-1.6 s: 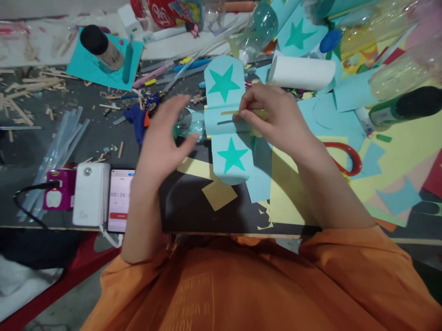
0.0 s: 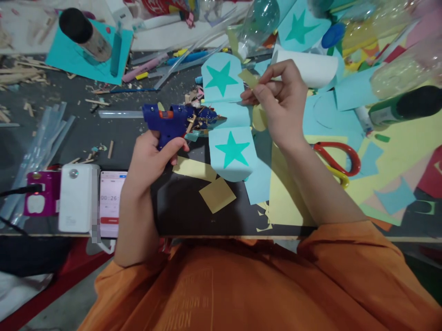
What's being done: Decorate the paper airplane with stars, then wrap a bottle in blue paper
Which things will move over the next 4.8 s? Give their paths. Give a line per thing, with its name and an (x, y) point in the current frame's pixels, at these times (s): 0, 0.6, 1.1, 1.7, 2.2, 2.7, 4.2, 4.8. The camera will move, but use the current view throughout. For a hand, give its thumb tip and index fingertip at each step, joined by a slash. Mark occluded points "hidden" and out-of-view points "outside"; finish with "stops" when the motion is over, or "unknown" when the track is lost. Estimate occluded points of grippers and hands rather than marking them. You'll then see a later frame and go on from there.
blue hot glue gun: (174, 122) (174, 122) (162, 121) (157, 125) (144, 118) (117, 114) (116, 125) (116, 125)
small yellow paper strip: (249, 79) (249, 80) (249, 81) (249, 80) (249, 80) (247, 83) (219, 120) (219, 121)
left hand: (190, 137)/(180, 147) (189, 139)/(176, 147) (180, 137)/(167, 150) (172, 138)/(159, 157) (160, 132)/(149, 143) (127, 123)/(118, 113) (199, 141)/(209, 125) (198, 144)/(216, 124)
right hand: (255, 82)/(262, 88) (254, 81)/(261, 89) (252, 82)/(257, 89) (252, 81)/(255, 91) (253, 82)/(254, 91) (248, 84)/(251, 93) (224, 116)/(228, 127) (226, 118)/(231, 129)

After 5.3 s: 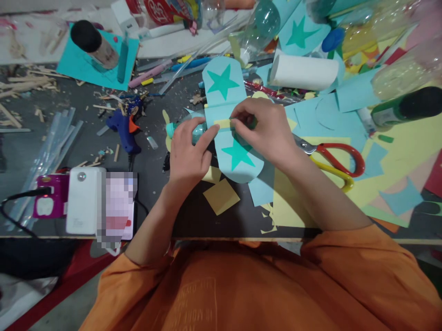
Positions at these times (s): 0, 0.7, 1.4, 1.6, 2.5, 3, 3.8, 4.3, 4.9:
small yellow paper strip: (224, 123) (222, 123) (223, 123) (224, 122) (236, 126) stops
bottle airplane with blue star wings: (227, 119) (226, 119) (227, 118) (226, 119) (227, 116) (230, 121) (244, 127) (238, 120) (239, 122)
teal marker pen: hidden hidden hidden hidden hidden hidden (378, 92) (279, 119) (272, 128)
left hand: (201, 147)/(217, 128) (205, 145)/(217, 128) (208, 144)/(216, 129) (209, 144)/(216, 129) (206, 145)/(216, 126) (209, 142)/(210, 116) (221, 147)/(219, 119) (219, 144)/(214, 114) (220, 146)/(219, 118)
right hand: (232, 121)/(231, 126) (222, 122)/(224, 111) (230, 119)/(227, 103) (236, 119)/(229, 105) (266, 93)/(265, 78) (250, 155)/(253, 148) (323, 104)/(323, 84) (249, 114)/(243, 116) (242, 127)/(244, 134)

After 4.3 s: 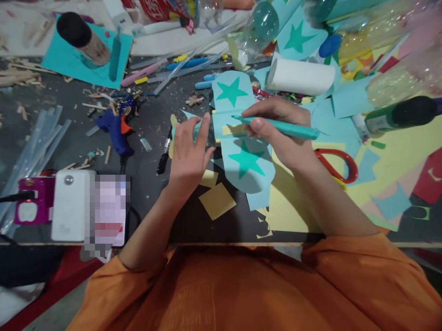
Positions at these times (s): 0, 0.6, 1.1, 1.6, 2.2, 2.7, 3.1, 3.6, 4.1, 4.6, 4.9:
teal marker pen: (278, 127) (269, 134) (267, 133) (269, 133) stops
right hand: (247, 121)/(241, 122) (240, 133)/(241, 139) (237, 131)/(239, 139) (234, 132)/(243, 142) (237, 129)/(242, 138) (237, 130)/(241, 139) (236, 130)/(243, 140) (235, 131)/(243, 141) (237, 126)/(243, 138) (239, 128)/(246, 139) (239, 130)/(246, 140)

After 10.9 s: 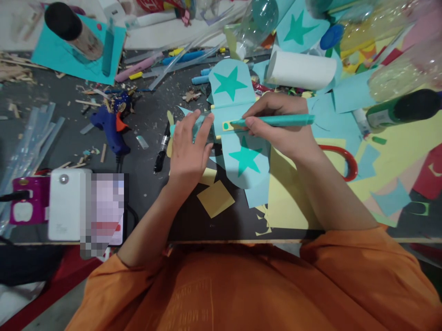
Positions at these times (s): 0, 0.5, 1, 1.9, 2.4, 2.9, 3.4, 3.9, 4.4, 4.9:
right hand: (239, 119)/(243, 127) (238, 124)/(244, 133) (237, 120)/(244, 129) (238, 121)/(248, 129) (240, 122)/(250, 135) (237, 120)/(246, 128) (238, 122)/(247, 133) (238, 119)/(247, 133) (239, 119)/(247, 129) (240, 122)/(249, 133)

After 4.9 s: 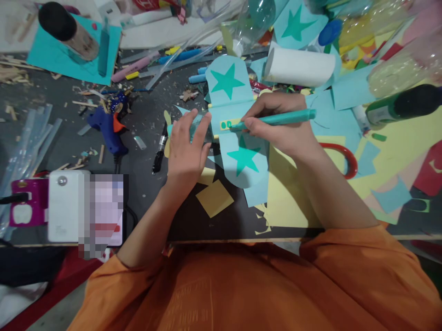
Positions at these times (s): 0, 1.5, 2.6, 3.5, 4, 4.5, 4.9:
teal marker pen: (274, 120) (277, 117) (281, 116) (279, 118) (280, 117) (281, 117) (293, 110)
right hand: (237, 121)/(246, 132) (244, 117)/(248, 130) (242, 115)/(253, 128) (242, 118)/(250, 129) (247, 114)/(250, 128) (242, 117)/(251, 129) (252, 109)/(261, 121)

